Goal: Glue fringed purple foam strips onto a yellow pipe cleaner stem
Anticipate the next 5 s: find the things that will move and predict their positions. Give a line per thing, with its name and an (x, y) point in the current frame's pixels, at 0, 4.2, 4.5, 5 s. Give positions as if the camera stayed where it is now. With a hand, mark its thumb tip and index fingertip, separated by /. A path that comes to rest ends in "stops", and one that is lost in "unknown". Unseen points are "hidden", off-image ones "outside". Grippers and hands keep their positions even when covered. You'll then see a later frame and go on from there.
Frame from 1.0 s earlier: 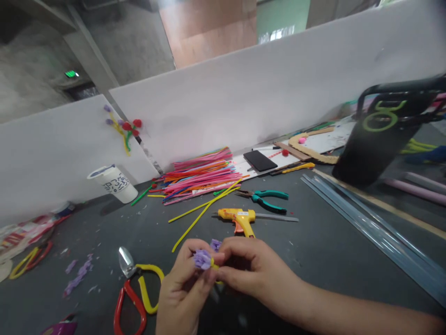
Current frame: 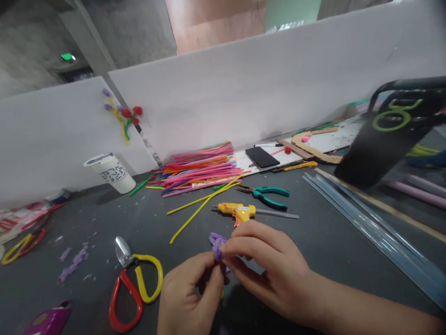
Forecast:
yellow pipe cleaner with purple flower head: (220, 255) (215, 257) (191, 239) (181, 235)
left hand: (221, 266)/(230, 267) (220, 262)/(224, 261) (197, 238)/(206, 246) (179, 230)/(194, 242)
right hand: (230, 261)/(219, 257) (222, 272)/(240, 277) (229, 222)/(235, 240) (232, 218)/(246, 228)

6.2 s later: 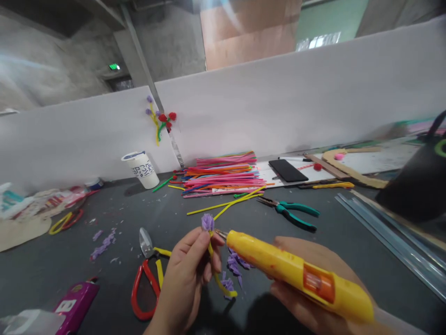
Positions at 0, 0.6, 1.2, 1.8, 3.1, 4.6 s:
yellow pipe cleaner with purple flower head: (210, 237) (213, 238) (213, 238) (214, 238) (208, 235) (237, 253)
yellow hot glue gun: (296, 273) (296, 276) (295, 275) (294, 276) (256, 225) (267, 224)
left hand: (211, 230)/(220, 246) (218, 234)/(224, 250) (218, 232)/(224, 249) (219, 233)/(223, 251) (211, 230)/(219, 238) (244, 251)/(247, 271)
right hand: (268, 275)/(281, 293) (272, 281)/(283, 298) (269, 281)/(281, 296) (267, 275)/(280, 292) (252, 236)/(251, 242) (259, 250)/(257, 253)

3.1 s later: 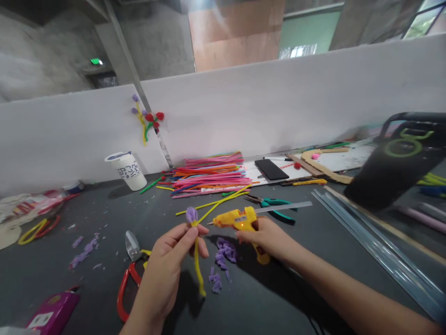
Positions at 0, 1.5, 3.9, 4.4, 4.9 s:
yellow pipe cleaner with purple flower head: (195, 232) (223, 247) (242, 259) (238, 263) (235, 273)
yellow hot glue gun: (242, 221) (252, 220) stops
small purple foam strip: hidden (238, 246) (248, 257) (247, 263) (247, 271)
left hand: (198, 227)/(206, 235) (229, 245)/(232, 263) unknown
right hand: (238, 232)/(238, 238) (242, 242)/(241, 246) (267, 272)/(248, 268) (256, 269)/(253, 270) (257, 266)/(255, 276)

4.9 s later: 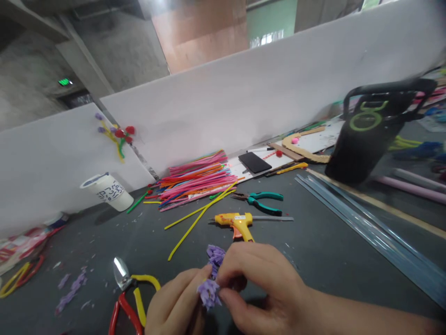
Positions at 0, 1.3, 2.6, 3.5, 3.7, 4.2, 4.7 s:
yellow pipe cleaner with purple flower head: (209, 294) (206, 266) (210, 267) (211, 268) (209, 268) (205, 271) (205, 269)
small purple foam strip: (217, 291) (218, 264) (219, 264) (219, 265) (220, 261) hidden hidden
right hand: (228, 282)/(224, 296) (227, 270)/(220, 276) (220, 267)/(218, 273) (221, 270)/(218, 274) (223, 269)/(217, 271) (225, 284)/(210, 274) (224, 283)/(212, 279)

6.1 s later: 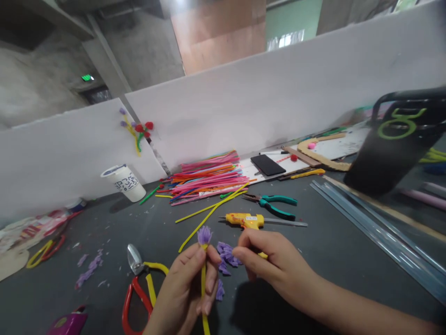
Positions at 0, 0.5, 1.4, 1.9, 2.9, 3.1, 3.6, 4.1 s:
yellow pipe cleaner with purple flower head: (204, 249) (206, 247) (187, 241) (172, 234) (186, 246) (187, 246) (190, 251) (190, 254)
yellow hot glue gun: (247, 221) (247, 221) (249, 201) (231, 237) (246, 214) (250, 226) (254, 262) (250, 268)
left hand: (206, 246)/(218, 262) (209, 243)/(219, 257) (191, 236)/(200, 245) (176, 227)/(181, 228) (190, 243)/(198, 252) (193, 243)/(197, 252) (196, 248)/(200, 259) (197, 250)/(198, 265)
right hand: (233, 248)/(246, 266) (225, 247)/(235, 261) (240, 222)/(242, 216) (205, 275)/(221, 257) (237, 237)/(236, 235) (238, 245)/(238, 254) (242, 284)/(241, 278) (248, 267)/(246, 279)

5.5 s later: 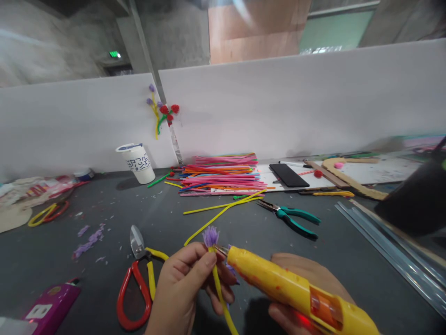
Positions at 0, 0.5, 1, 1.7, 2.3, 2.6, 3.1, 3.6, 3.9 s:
yellow pipe cleaner with purple flower head: (212, 252) (212, 252) (203, 242) (210, 244) (219, 251) (234, 266) (235, 268) (237, 270) (238, 271)
yellow hot glue gun: (298, 292) (273, 254) (261, 235) (270, 230) stops
small purple foam strip: hidden hidden hidden (239, 261) (244, 264) (252, 267) (245, 265) (258, 267) (251, 270)
left hand: (223, 251)/(221, 269) (221, 252)/(221, 270) (209, 237)/(211, 246) (217, 242)/(218, 249) (227, 250)/(227, 260) (241, 264)/(245, 278) (242, 263)/(247, 284) (244, 267)/(247, 289) (245, 269)/(251, 288)

